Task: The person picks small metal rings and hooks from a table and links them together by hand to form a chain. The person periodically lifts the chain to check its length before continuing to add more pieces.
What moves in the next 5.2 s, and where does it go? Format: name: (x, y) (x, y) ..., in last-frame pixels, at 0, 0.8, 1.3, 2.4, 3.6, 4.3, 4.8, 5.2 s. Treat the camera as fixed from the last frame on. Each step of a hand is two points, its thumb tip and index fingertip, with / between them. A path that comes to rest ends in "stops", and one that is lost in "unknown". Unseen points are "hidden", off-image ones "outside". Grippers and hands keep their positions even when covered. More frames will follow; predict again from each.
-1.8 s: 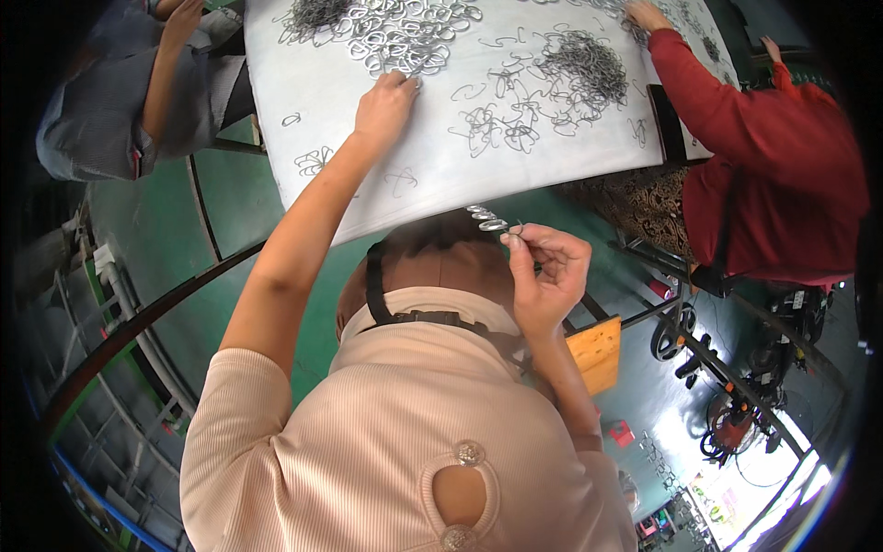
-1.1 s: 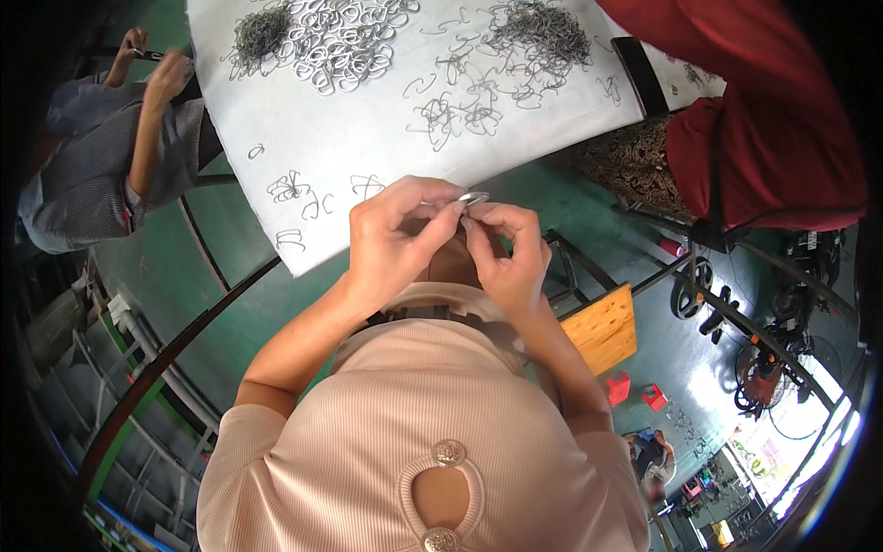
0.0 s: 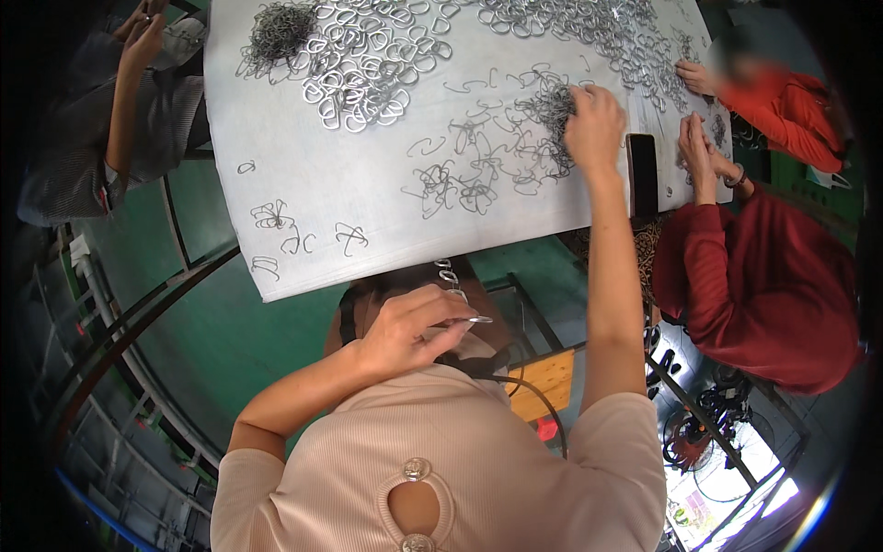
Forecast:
chain of metal rings and hooks: (450, 279) (444, 280) (440, 287) (447, 303) (460, 298) (452, 288) stops
silver D-shaped ring: hidden hidden hidden hidden (471, 292) (467, 323) (471, 321) (476, 321)
left hand: (461, 325)/(468, 313) (454, 324)/(462, 313) (449, 320)/(454, 312) (375, 163)/(380, 152) (449, 297)/(451, 285) (448, 325)/(449, 316) (449, 324)/(454, 312) (456, 324)/(459, 313)
right hand: (578, 112)/(574, 90) (515, 141)/(520, 131) (504, 151)/(504, 150) (474, 328)/(479, 327) (458, 303)/(468, 296) (514, 153)/(510, 141) (554, 125)/(554, 121) (543, 156)/(542, 146)

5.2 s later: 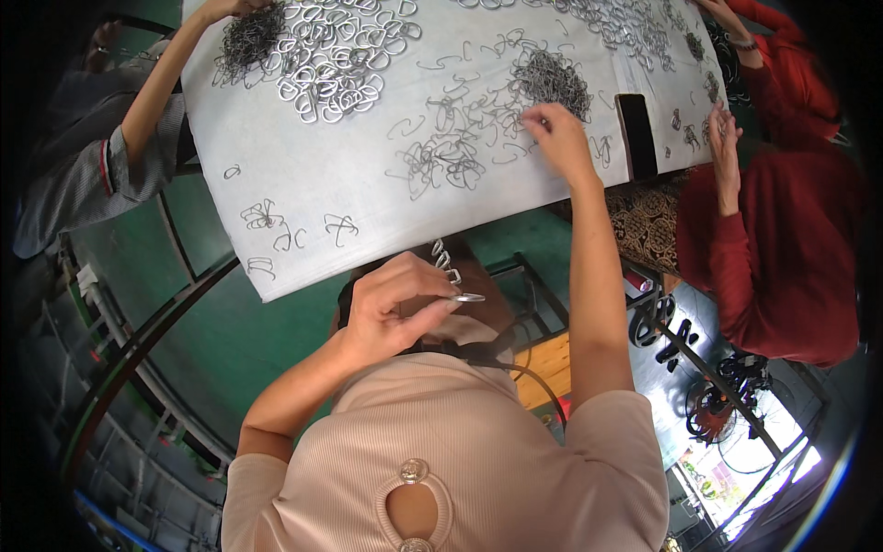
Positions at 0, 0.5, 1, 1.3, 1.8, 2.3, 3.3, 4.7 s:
chain of metal rings and hooks: (444, 261) (453, 261) (460, 263) (458, 265) (449, 264) (449, 281) (439, 294) (466, 260)
silver D-shaped ring: (469, 298) (477, 296) (476, 295) (474, 293) (468, 284) (460, 284) (450, 310) hidden
left hand: (449, 304)/(450, 291) (459, 303)/(460, 290) (458, 303)/(456, 290) (453, 299)/(455, 289) (449, 291)/(447, 284) (441, 290)/(440, 282) (351, 90)/(353, 79) (448, 291)/(456, 279)
right hand: (528, 124)/(527, 115) (562, 135)/(562, 124) (547, 120)/(547, 118) (537, 109)/(539, 104) (545, 123)/(552, 116) (565, 167)/(578, 159) (464, 330)/(486, 336) (531, 147)/(534, 149)

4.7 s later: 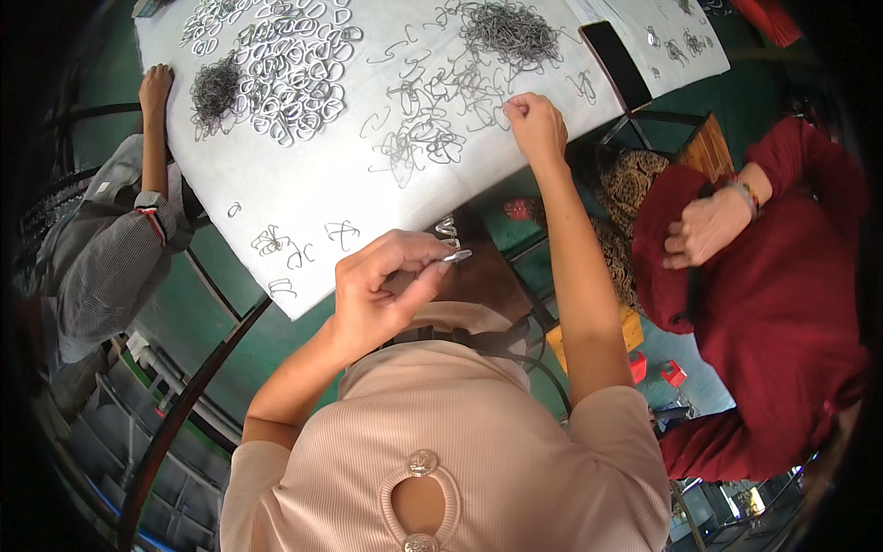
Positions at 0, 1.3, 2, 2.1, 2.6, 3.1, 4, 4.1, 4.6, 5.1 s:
chain of metal rings and hooks: (447, 232) (432, 233) (427, 229) (426, 231) (422, 233) (419, 232) (421, 241) (422, 239) (426, 241) (449, 299)
silver D-shaped ring: (457, 257) (441, 235) (439, 241) (437, 245) (426, 251) hidden hidden hidden hidden hidden
silver D-shaped ring: hidden hidden hidden hidden (362, 120) (431, 251) (439, 296) (445, 300) (459, 300) (458, 298)
left hand: (437, 268)/(441, 254) (423, 246)/(425, 234) (364, 167)/(369, 154) (333, 127)/(337, 114) (355, 130)/(354, 122) (406, 265)/(405, 248) (416, 310)/(412, 295) (420, 315)/(417, 301) (431, 313)/(433, 296) (436, 303)/(435, 293)
right hand: (508, 106)/(513, 107) (484, 209)/(488, 208) (465, 253)/(477, 251) (461, 258)/(473, 256) (451, 269)/(463, 265) (445, 268)/(456, 264) (454, 94)/(458, 82) (477, 72)/(482, 65) (484, 66)/(491, 65) (530, 197)/(570, 163)

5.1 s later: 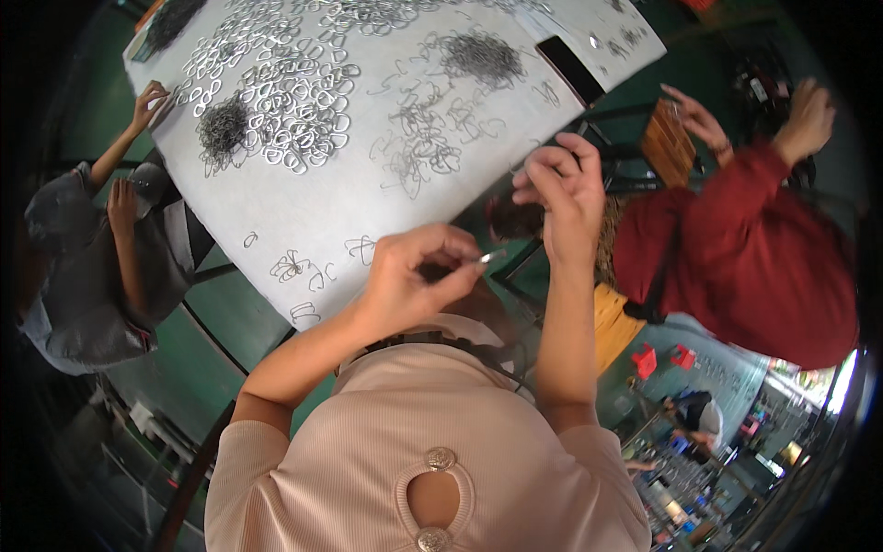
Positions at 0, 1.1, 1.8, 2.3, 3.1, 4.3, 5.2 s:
chain of metal rings and hooks: (483, 259) (585, 508) outside outside hidden (647, 454) (630, 398)
silver D-shaped ring: (491, 257) (568, 535) outside hidden hidden hidden hidden
left hand: (472, 265)/(470, 257) (585, 349)/(598, 345) (473, 462)/(495, 471) (518, 486)/(527, 490) (505, 435)/(512, 434) (492, 387)/(498, 383) (466, 389)/(473, 385)
right hand: (530, 165)/(552, 138) (559, 545)/outside outside outside (732, 540)/(738, 536) (666, 481)/(664, 479) (624, 395)/(625, 398)

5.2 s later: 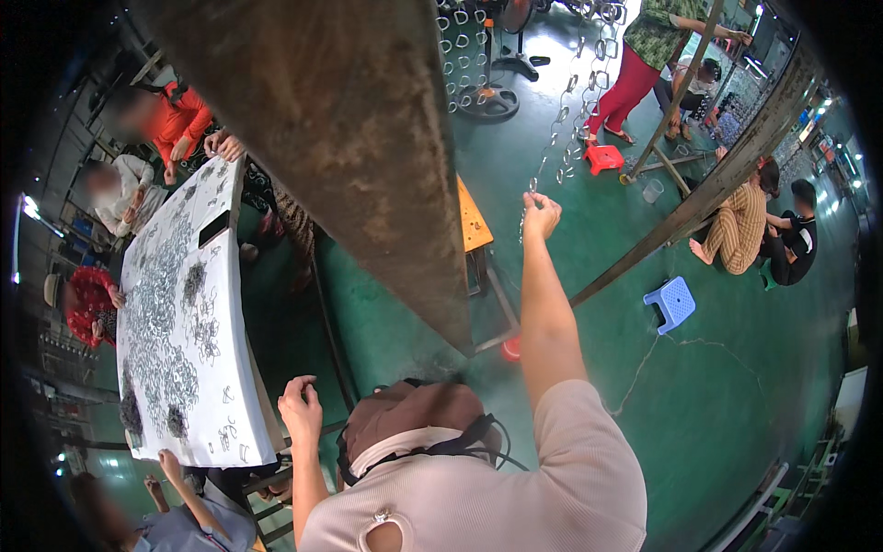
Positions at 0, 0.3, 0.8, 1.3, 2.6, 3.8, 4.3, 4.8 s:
chain of metal rings and hooks: (534, 186) (528, 202) (546, 245) (532, 344) (227, 295) (207, 324) stops
left hand: (307, 386)/(310, 380) (312, 387)/(315, 381) (319, 389)/(323, 383) (346, 372)/(351, 365) (206, 368)/(207, 370) (206, 330)/(206, 328) (211, 336)/(208, 334) (210, 326)/(207, 324)
right hand: (525, 195)/(532, 194) (528, 198)/(533, 199) (557, 225)/(563, 224) (561, 330)/(566, 327) (233, 281)/(231, 275) (218, 304)/(214, 300) (197, 289)/(193, 290) (194, 266)/(190, 271)

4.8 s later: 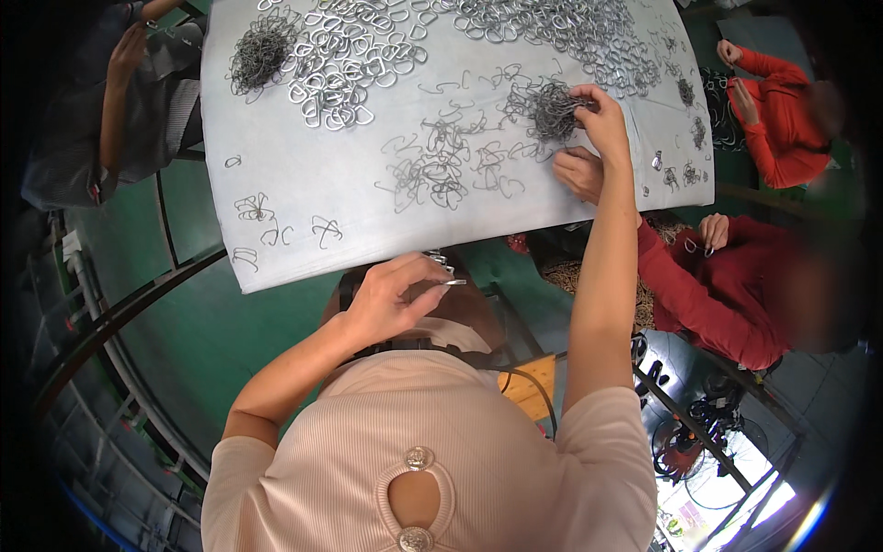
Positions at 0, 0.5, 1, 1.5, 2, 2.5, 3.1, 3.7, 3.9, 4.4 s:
chain of metal rings and hooks: (439, 261) (452, 264) (458, 270) stops
tangled clump of wire hooks: (552, 109) (532, 117) (575, 119) (585, 108) (574, 108) (558, 106) (553, 108) (562, 119) (555, 119) (571, 118)
silver D-shaped ring: (454, 282) (461, 274) stops
left hand: (437, 291)/(444, 278) (446, 280)/(453, 269) (451, 276)/(458, 266) (450, 280)/(458, 269) (454, 280)/(461, 270) (448, 282)/(455, 270) stops
right hand: (574, 111)/(567, 96) (537, 130)/(544, 104) (597, 126)/(601, 109) (617, 113)/(623, 103) (605, 107)/(611, 96) (585, 104)/(593, 93) (573, 97)/(581, 89) (587, 112)/(595, 105) (584, 116)/(590, 109) (607, 113)/(601, 101)

